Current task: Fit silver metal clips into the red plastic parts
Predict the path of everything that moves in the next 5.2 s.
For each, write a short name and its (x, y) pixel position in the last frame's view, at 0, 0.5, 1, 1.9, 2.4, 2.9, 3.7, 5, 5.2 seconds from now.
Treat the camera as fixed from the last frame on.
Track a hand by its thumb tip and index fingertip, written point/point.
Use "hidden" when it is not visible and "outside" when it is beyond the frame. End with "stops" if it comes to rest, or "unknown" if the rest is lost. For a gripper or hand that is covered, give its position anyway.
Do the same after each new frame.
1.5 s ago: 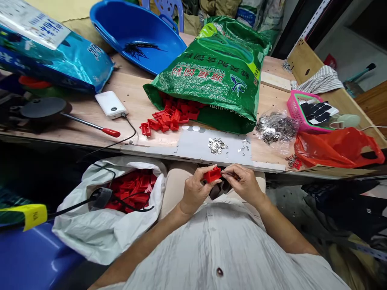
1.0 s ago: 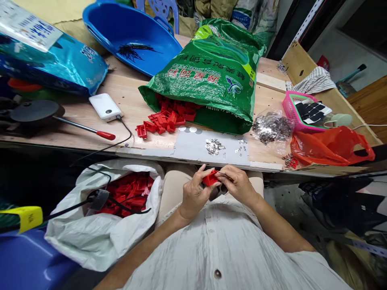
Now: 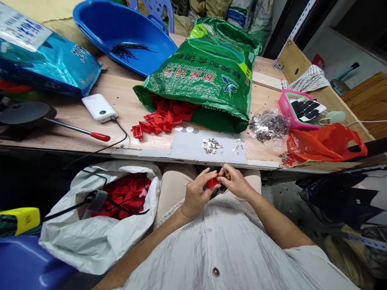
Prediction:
red plastic housing: (213, 182) (211, 180) (211, 183) (197, 170) (199, 164) (202, 165) (199, 158) stops
small yellow-handled screwdriver: (227, 173) (228, 171) (226, 174) (220, 145) (221, 156) (220, 157) (219, 159) (209, 159) (210, 158)
left hand: (218, 184)/(219, 175) (218, 185)/(214, 174) (218, 188)/(215, 178) (202, 172)/(198, 166) (200, 167)/(196, 154) (202, 166)/(202, 155) (206, 163)/(201, 153) (205, 162)/(206, 154) (205, 163)/(204, 155)
right hand: (218, 178)/(222, 177) (218, 176)/(222, 175) (218, 182)/(221, 176) (218, 147)/(218, 147) (216, 159)/(214, 159) (211, 171)/(209, 175) (218, 161)/(212, 157) (210, 161)/(207, 162) (213, 161)/(209, 160)

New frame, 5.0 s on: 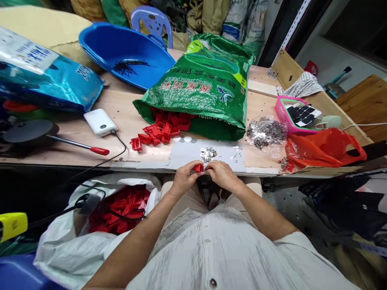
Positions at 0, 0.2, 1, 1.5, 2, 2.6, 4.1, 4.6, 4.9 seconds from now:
red plastic housing: (198, 168) (197, 167) (198, 178) (196, 180) hidden hidden hidden hidden hidden
red plastic housing: (136, 144) (136, 144) (136, 144) (136, 144) (136, 144) (136, 147) (202, 177) (203, 180) (206, 180)
small yellow-handled screwdriver: (207, 168) (208, 168) hidden hidden hidden hidden (217, 174) (216, 175) (221, 172)
left hand: (203, 172)/(204, 164) (203, 173)/(202, 164) (194, 172)/(197, 174) (192, 174)/(192, 177) (112, 189)/(107, 189) (147, 146)/(141, 149) (209, 181)/(205, 174) (211, 184)/(206, 177) (210, 185)/(205, 178)
right hand: (209, 171)/(205, 171) (212, 171)/(207, 170) (205, 181)/(199, 172) (205, 179)/(197, 175) (207, 179)/(202, 176) (228, 170)/(224, 167) (214, 175)/(211, 177) (213, 177)/(210, 179) (216, 175)/(217, 174)

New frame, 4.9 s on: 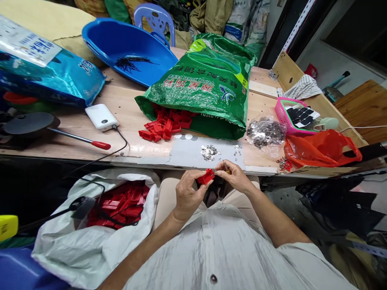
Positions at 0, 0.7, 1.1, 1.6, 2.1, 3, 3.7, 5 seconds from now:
red plastic housing: (206, 176) (212, 184) (209, 185) (200, 177) (194, 176) (194, 176) (194, 170) (195, 161)
small yellow-handled screwdriver: (221, 169) (224, 175) (222, 177) (215, 150) hidden hidden (210, 160) (213, 163)
left hand: (210, 181)/(206, 175) (216, 187)/(213, 181) (211, 191)/(206, 182) (202, 181)/(197, 172) (198, 179)/(192, 171) (198, 179)/(192, 171) (200, 174)/(195, 167) (199, 164)/(199, 157)
right hand: (216, 172)/(217, 171) (215, 182)/(219, 178) (217, 187)/(217, 181) (211, 151)/(209, 151) (205, 147)/(205, 146) (204, 146)/(203, 146) (201, 165)/(203, 166) (211, 166)/(207, 163)

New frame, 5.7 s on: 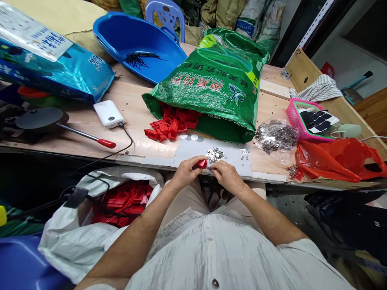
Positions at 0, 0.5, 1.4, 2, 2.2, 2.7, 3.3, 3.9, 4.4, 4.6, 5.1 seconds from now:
red plastic housing: (203, 164) (202, 165) (203, 178) hidden hidden hidden hidden hidden hidden hidden hidden
red plastic housing: (151, 135) (151, 135) (151, 135) (151, 135) (151, 135) (151, 135) (149, 140) (192, 169) (202, 177) (203, 181) (210, 191)
small yellow-handled screwdriver: (210, 168) (209, 167) hidden hidden hidden hidden (248, 163) (242, 165) (224, 176) (222, 177) (228, 175)
small silver metal clip: hidden hidden hidden hidden hidden hidden hidden (237, 161) (215, 177) (214, 177) (217, 178)
left hand: (203, 169)/(208, 160) (205, 169)/(207, 162) (200, 173)/(202, 175) unknown
right hand: (213, 170)/(209, 170) (211, 170)/(207, 169) (211, 179)/(204, 174) (241, 168)/(239, 165) (246, 163)/(245, 161) (243, 160)/(243, 161) (243, 163)/(243, 162) (236, 165)/(236, 165) (219, 179)/(217, 179) (217, 181)/(216, 180) (221, 179)/(222, 180)

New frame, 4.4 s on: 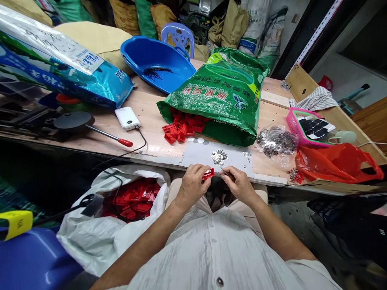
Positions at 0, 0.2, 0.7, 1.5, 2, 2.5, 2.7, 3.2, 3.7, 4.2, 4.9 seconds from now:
red plastic housing: (208, 174) (209, 177) (215, 185) (215, 180) (216, 182) (217, 183) (216, 182) (220, 187) (218, 187) (214, 183) (208, 177)
small yellow-handled screwdriver: (228, 173) (225, 174) (231, 173) (234, 180) (227, 181) (227, 180) (229, 176) (231, 178) (229, 180) (231, 172) (232, 156)
left hand: (209, 177)/(212, 170) (214, 180)/(214, 175) (223, 187)/(220, 175) (219, 185)/(216, 177) (218, 185)/(219, 178) (220, 185)/(220, 179) (219, 186)/(218, 179) (221, 188)/(224, 182) (221, 192)/(220, 183) (215, 189)/(213, 179) (210, 182)/(208, 174)
right hand: (223, 176)/(221, 176) (221, 178)/(220, 177) (225, 176)/(225, 177) (229, 181)/(227, 181) (224, 182)/(221, 184) (223, 181)/(219, 182) (226, 180)/(222, 179) (223, 183)/(226, 182) (224, 186)/(224, 181) (224, 176)/(223, 172) (230, 159)/(229, 158)

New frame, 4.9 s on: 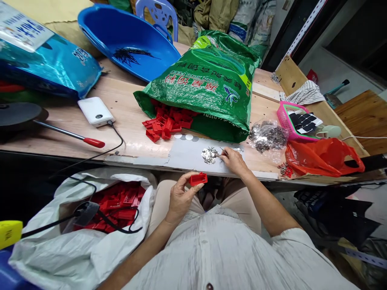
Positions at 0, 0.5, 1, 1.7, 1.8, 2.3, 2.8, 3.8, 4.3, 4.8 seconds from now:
red plastic housing: (198, 180) (199, 179) (202, 174) (205, 177) (204, 176) (204, 174) (205, 175) (196, 165) stops
small yellow-handled screwdriver: (224, 154) (222, 155) (225, 156) (219, 166) (219, 166) (222, 166) (223, 167) (209, 169) (204, 169) (203, 170)
small silver metal clip: hidden (217, 156) (218, 159) (209, 170) (209, 171) (213, 170) (213, 171) hidden hidden hidden
left hand: (201, 184)/(198, 175) (202, 184)/(199, 175) (207, 177)/(202, 171) (209, 178)/(208, 173) (210, 179)/(208, 172) (210, 179)/(207, 171) (211, 180)/(208, 172) (199, 170)/(203, 159) (198, 170)/(202, 162) (200, 171)/(200, 164)
right hand: (222, 156)/(221, 156) (221, 157)/(218, 156) (219, 159)/(217, 159) (210, 170)/(211, 171) (210, 171)/(212, 171) (215, 169)/(213, 169) (214, 170)/(214, 170) (208, 172)/(203, 171) stops

